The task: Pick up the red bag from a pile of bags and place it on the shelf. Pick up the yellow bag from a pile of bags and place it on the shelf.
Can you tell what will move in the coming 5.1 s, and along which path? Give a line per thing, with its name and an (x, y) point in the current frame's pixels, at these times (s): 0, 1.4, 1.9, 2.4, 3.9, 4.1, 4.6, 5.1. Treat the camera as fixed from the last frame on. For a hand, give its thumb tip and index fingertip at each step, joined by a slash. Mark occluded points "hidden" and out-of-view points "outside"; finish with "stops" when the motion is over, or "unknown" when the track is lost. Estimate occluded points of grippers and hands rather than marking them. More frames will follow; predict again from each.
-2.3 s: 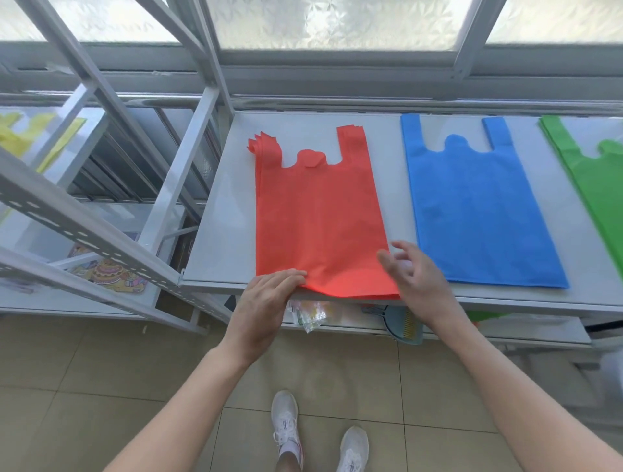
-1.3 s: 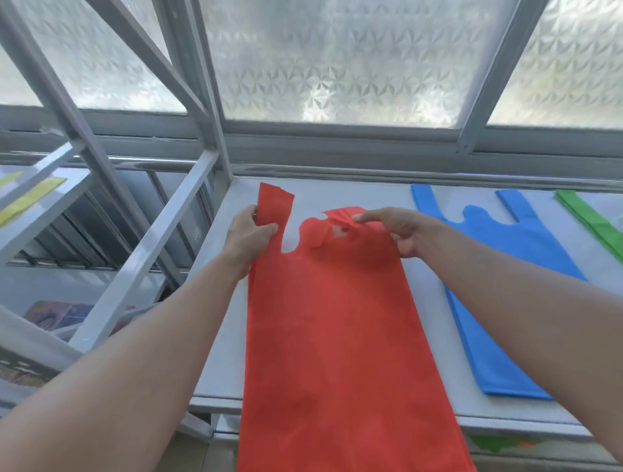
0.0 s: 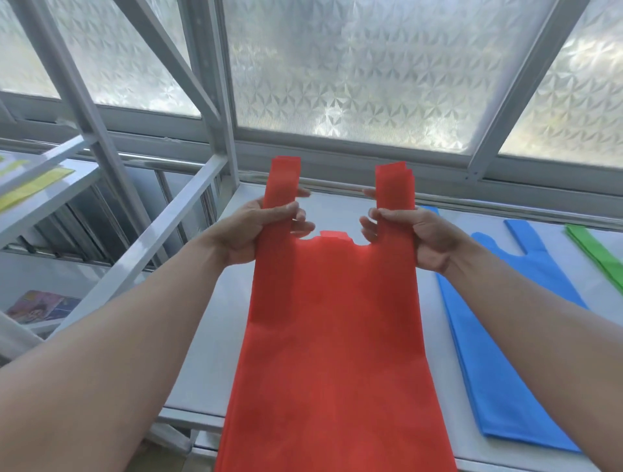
stack of red bags: (336, 341) (330, 320) (330, 313) (312, 295) (306, 296) (301, 302) (285, 316) (285, 316)
left hand: (298, 204)/(307, 202) (295, 150)/(283, 182) (287, 289)/(290, 294) (268, 277)/(259, 288) (232, 324)/(217, 296) (225, 368)/(201, 309) unknown
right hand: (377, 211)/(362, 195) (372, 234)/(358, 231) (370, 252)/(370, 251) (366, 312)/(361, 322) (350, 364)/(353, 367) (377, 379)/(388, 368) outside/(231, 340) unknown

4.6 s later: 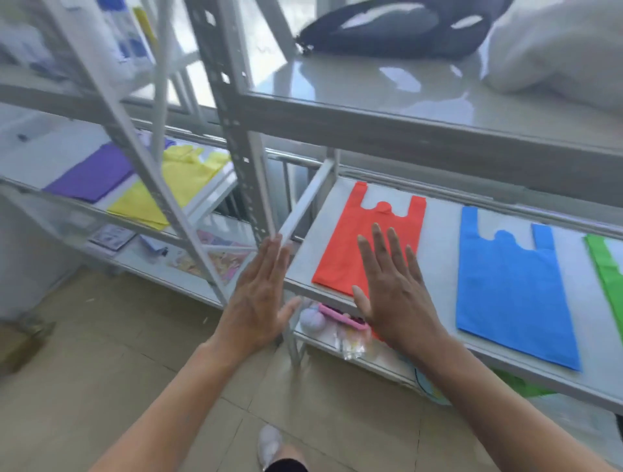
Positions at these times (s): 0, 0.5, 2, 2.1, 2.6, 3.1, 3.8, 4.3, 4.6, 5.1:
stack of yellow bags: (170, 187) (170, 187) (170, 187) (170, 187) (171, 193) (172, 196) (174, 202) (196, 210) (186, 218) (182, 222)
left hand: (303, 297)/(284, 240) (123, 297)/(75, 252) (103, 200)/(111, 192) (113, 201)/(121, 194) (140, 215)/(152, 204) (132, 202)/(144, 197) (101, 207)/(115, 179) (162, 157)/(163, 149) (170, 155)/(164, 156) (171, 161)/(171, 152)
right hand: (356, 287)/(366, 234) (167, 265)/(156, 215) (138, 211)/(160, 202) (147, 213)/(168, 208) (157, 204)/(157, 206) (166, 202)/(178, 199) (173, 187)/(189, 190) (190, 167)/(203, 170) (182, 183)/(198, 181) (178, 166)/(194, 173)

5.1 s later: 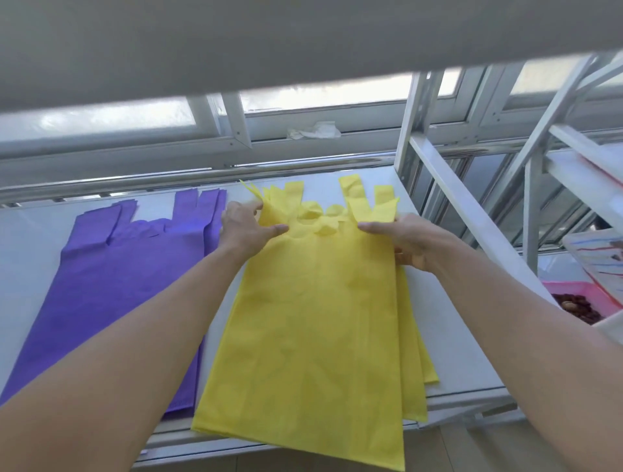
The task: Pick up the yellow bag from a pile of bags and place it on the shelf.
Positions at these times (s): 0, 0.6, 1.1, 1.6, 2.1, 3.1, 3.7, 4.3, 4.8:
stack of yellow bags: (316, 329) (316, 328) (317, 345) (324, 300) (326, 301) (322, 314) (322, 302) stops
left hand: (290, 226)/(263, 210) (290, 224)/(254, 214) (310, 249)/(323, 244) (284, 183)/(285, 187) (306, 216)/(278, 206) (273, 224)/(265, 218) (267, 280)/(237, 261) (263, 346)/(250, 354) (262, 360)/(243, 351)
right hand: (354, 227)/(366, 230) (347, 212)/(372, 225) (393, 244)/(385, 242) (389, 203)/(382, 202) (372, 224)/(395, 223) (362, 214)/(363, 194) (372, 275)/(400, 259) (400, 334)/(410, 333) (403, 341)/(402, 345)

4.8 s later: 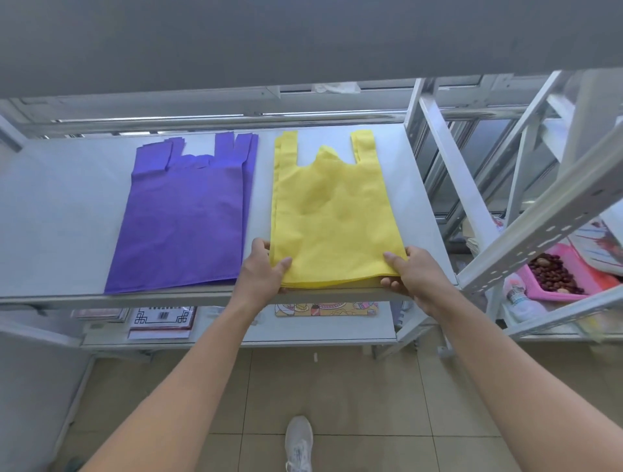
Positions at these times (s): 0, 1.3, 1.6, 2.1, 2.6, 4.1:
left hand: (287, 253)/(274, 248) (325, 281)/(353, 268) (322, 284)/(349, 266) (344, 288)/(350, 267) (293, 268)/(278, 249) (283, 236)/(269, 233)
right hand: (387, 250)/(387, 255) (409, 263)/(396, 271) (412, 265)/(396, 272) (404, 265)/(399, 267) (404, 266)/(402, 252) (397, 264)/(397, 241)

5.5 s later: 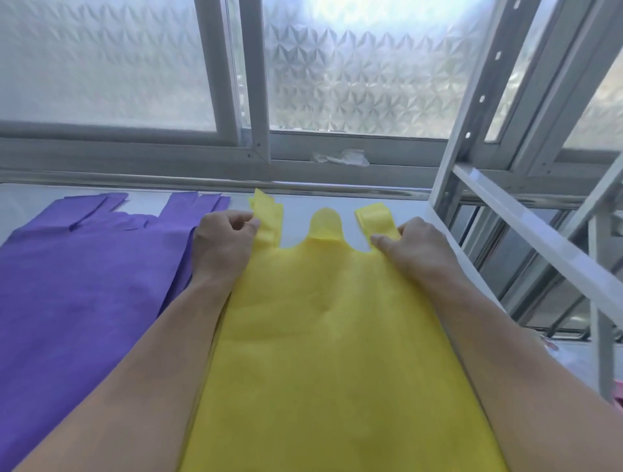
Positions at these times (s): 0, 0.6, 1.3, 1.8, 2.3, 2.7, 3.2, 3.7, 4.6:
stack of yellow bags: (333, 346) (331, 350) (336, 352) (330, 373) (330, 381) (324, 375) (334, 356) (333, 362) (332, 369)
left hand: (254, 217)/(256, 216) (281, 226)/(250, 210) (277, 220)/(268, 210) (317, 277)/(332, 248) (339, 269)/(341, 231) (331, 264)/(325, 227) (261, 220)/(230, 219) (259, 226)/(256, 226) (248, 355)/(234, 302)
right hand: (368, 234)/(396, 242) (364, 236)/(395, 218) (374, 229)/(379, 230) (348, 270)/(365, 241) (351, 271)/(374, 239) (351, 271)/(373, 242) (389, 250)/(406, 240) (389, 257)/(395, 241) (409, 389)/(437, 330)

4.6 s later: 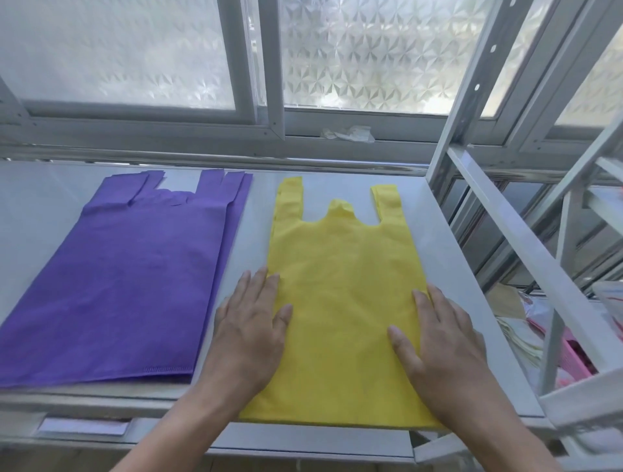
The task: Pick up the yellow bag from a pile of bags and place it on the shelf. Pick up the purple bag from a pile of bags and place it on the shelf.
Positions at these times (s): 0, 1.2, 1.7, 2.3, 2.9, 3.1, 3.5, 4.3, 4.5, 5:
stack of yellow bags: (343, 307) (347, 309) (344, 310) (346, 309) (345, 311) (347, 303) (352, 300) (361, 282) (362, 286) (338, 298)
left hand: (284, 298)/(271, 263) (301, 201)/(279, 203) (280, 189)/(273, 189) (298, 207)/(282, 195) (294, 210)/(295, 206) (286, 296)/(298, 278) (292, 446)/(302, 393) (264, 353)/(283, 334) (238, 380)/(279, 332) (35, 419)/(79, 371)
right hand: (393, 320)/(417, 283) (390, 216)/(404, 213) (398, 213)/(397, 202) (390, 221)/(392, 207) (394, 215)/(393, 196) (398, 257)/(413, 232) (402, 454)/(396, 395) (454, 372)/(429, 353) (499, 402)/(430, 346) (228, 368)/(218, 273)

